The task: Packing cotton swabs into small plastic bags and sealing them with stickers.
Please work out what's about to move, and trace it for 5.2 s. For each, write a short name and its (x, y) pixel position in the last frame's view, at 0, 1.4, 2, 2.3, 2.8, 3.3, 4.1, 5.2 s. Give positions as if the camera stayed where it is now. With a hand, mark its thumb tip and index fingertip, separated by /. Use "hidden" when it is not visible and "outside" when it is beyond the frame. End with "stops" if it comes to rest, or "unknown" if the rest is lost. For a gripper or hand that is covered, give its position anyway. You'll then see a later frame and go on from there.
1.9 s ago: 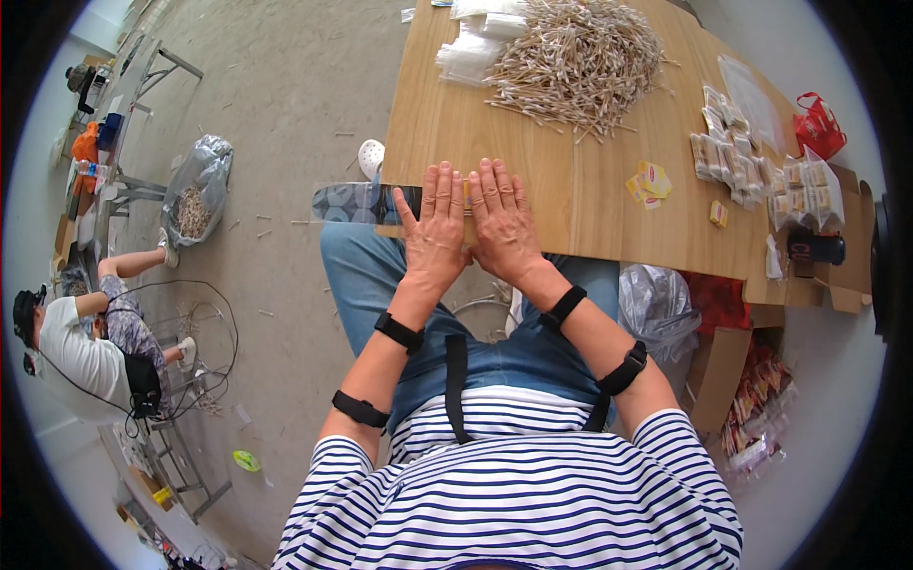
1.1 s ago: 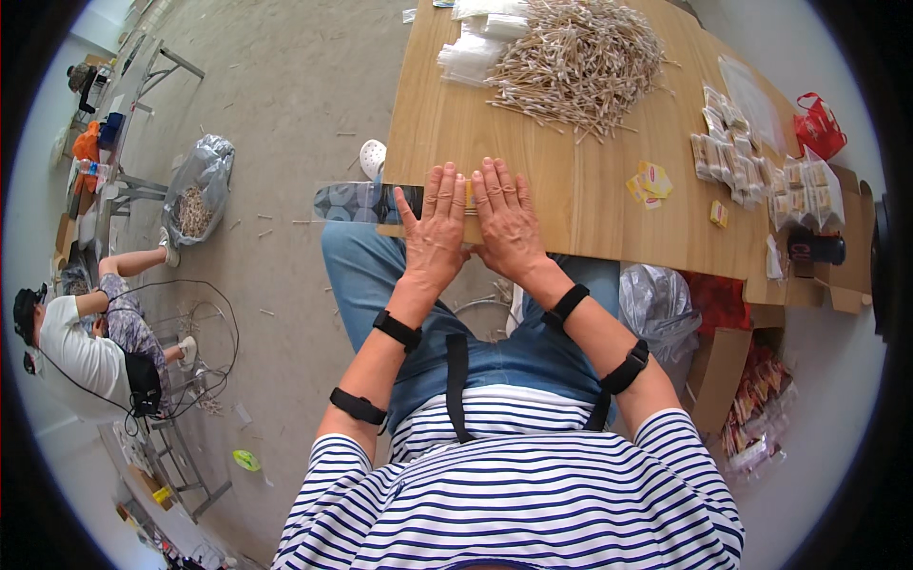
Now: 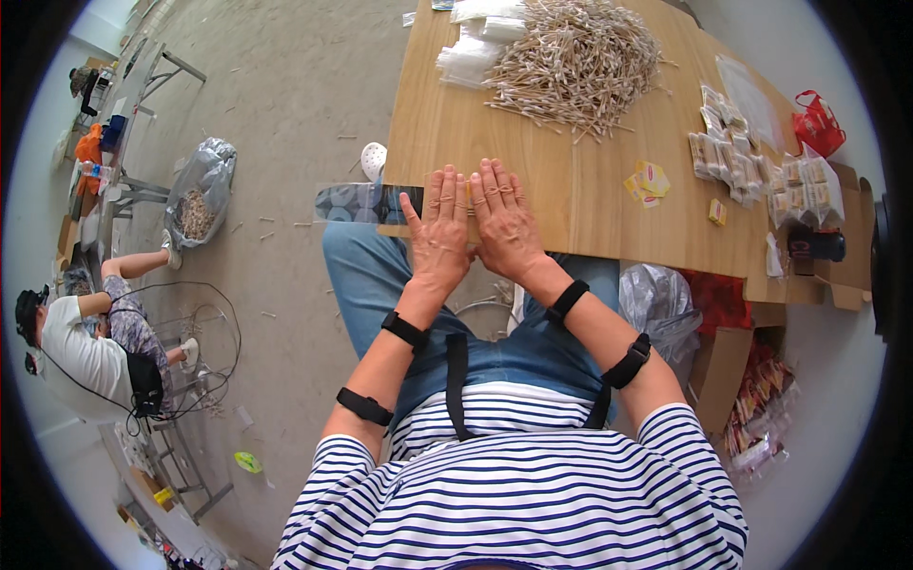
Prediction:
bundle of cotton swabs with yellow label: (468, 198) (471, 198) (473, 199) (475, 198) (466, 199) (449, 197) hidden (412, 205)
small clear plastic bag: (348, 202) (348, 202) (348, 202) (348, 202) (348, 202) (348, 202) (385, 204) (384, 205)
left hand: (475, 250)/(463, 179) (468, 245)/(460, 183) (458, 236)/(460, 180) (416, 230)/(391, 181) (422, 228)/(389, 183) (447, 256)/(433, 192) (385, 202)/(376, 197) (379, 200)/(375, 190)
right hand: (473, 242)/(476, 175) (477, 251)/(479, 176) (476, 255)/(479, 176) (482, 254)/(483, 177) (464, 257)/(474, 178) (453, 250)/(460, 175) unknown

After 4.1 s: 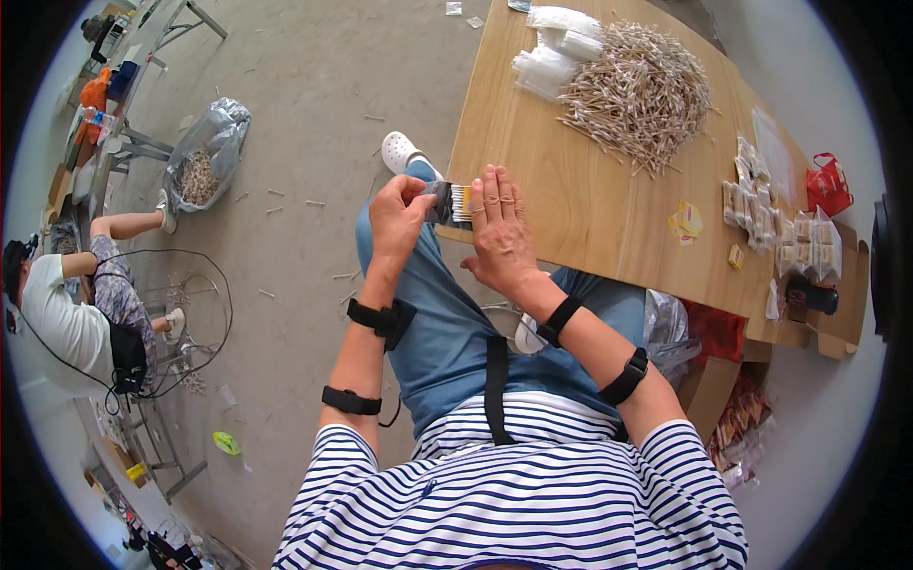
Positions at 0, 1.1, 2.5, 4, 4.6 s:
bundle of cotton swabs with yellow label: hidden (462, 205) (430, 201) stops
small clear plastic bag: (432, 199) (431, 200) (393, 196) stops
left hand: (433, 197)/(423, 191) (427, 194)/(425, 183) (411, 207)/(419, 216) (414, 184)/(419, 188) (419, 183)/(424, 185)

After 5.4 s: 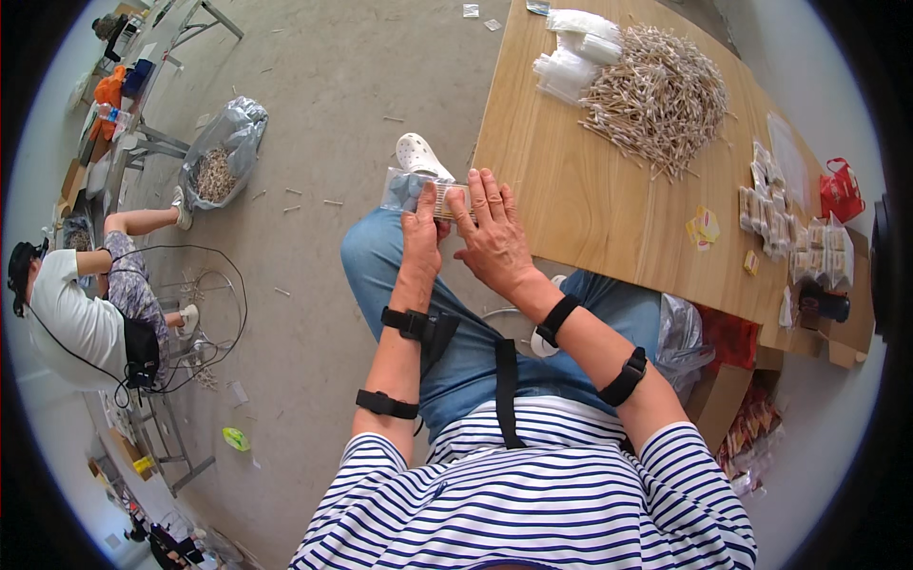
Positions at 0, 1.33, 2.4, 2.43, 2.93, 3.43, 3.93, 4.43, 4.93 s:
left hand: (430, 183)/(442, 192) (435, 189)/(442, 190) (440, 188)/(444, 188) (440, 188)/(444, 188) (438, 189)/(441, 188) (424, 174)/(432, 176) stops

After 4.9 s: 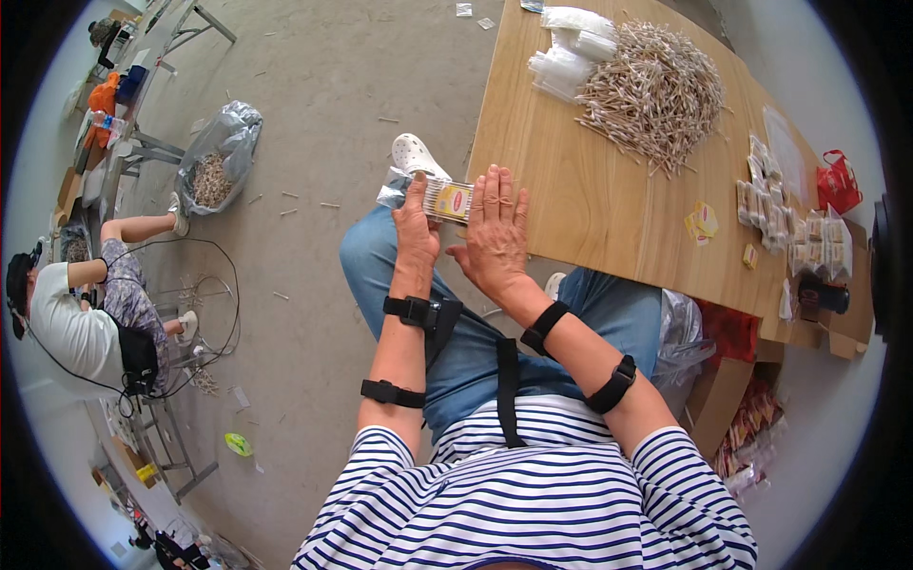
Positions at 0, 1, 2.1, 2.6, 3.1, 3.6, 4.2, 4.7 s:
left hand: (418, 173)/(425, 173) (414, 172)/(423, 173) (454, 235)/(439, 219) (556, 239)/(554, 186) (555, 254)/(555, 202) (570, 264)/(561, 194) (574, 265)/(563, 194) unknown
right hand: (449, 251)/(482, 179) (446, 247)/(477, 180) (566, 195)/(596, 162) (582, 228)/(588, 200) (577, 203)/(576, 197) (585, 176)/(585, 172) (594, 154)/(593, 154) (587, 182)/(589, 177)

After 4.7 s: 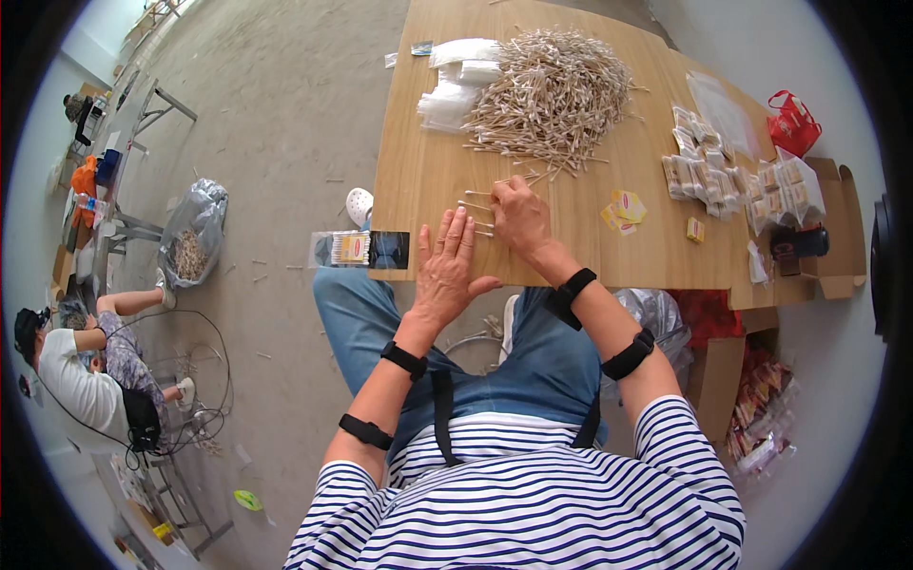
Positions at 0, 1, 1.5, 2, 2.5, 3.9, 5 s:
right hand: (494, 203)/(495, 198) (487, 218)/(485, 215) (523, 179)/(522, 178) (505, 201)/(507, 199) (524, 198)/(526, 194) (493, 216)/(491, 213) (517, 188)/(517, 187)

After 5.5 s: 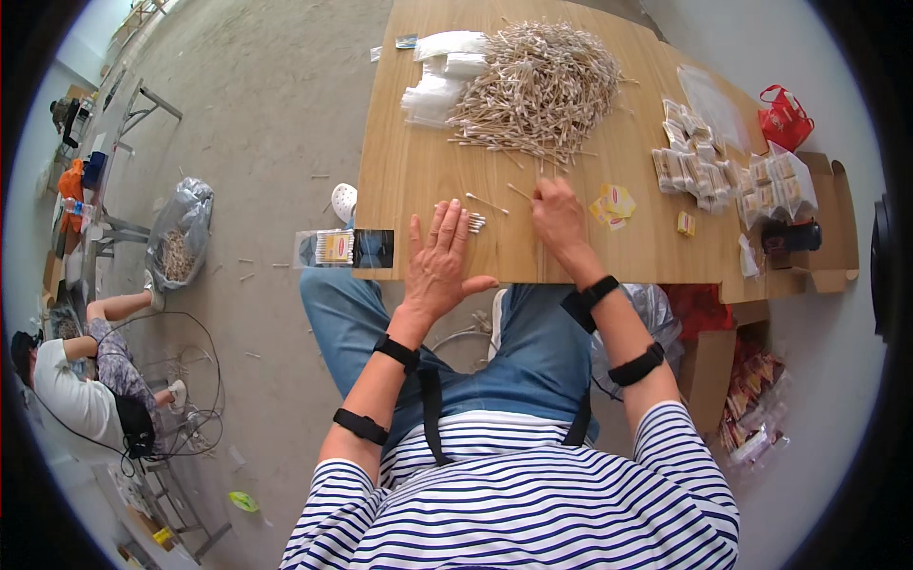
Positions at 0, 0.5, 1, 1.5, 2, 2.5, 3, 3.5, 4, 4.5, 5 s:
right hand: (533, 202)/(533, 200) (480, 208)/(480, 205) (501, 181)/(501, 176) (475, 193)/(475, 189) (503, 188)/(503, 184) (487, 209)/(484, 206) (544, 199)/(545, 192) (517, 170)/(518, 169) (501, 192)/(503, 192) (504, 170)/(502, 166) (488, 205)/(486, 203)

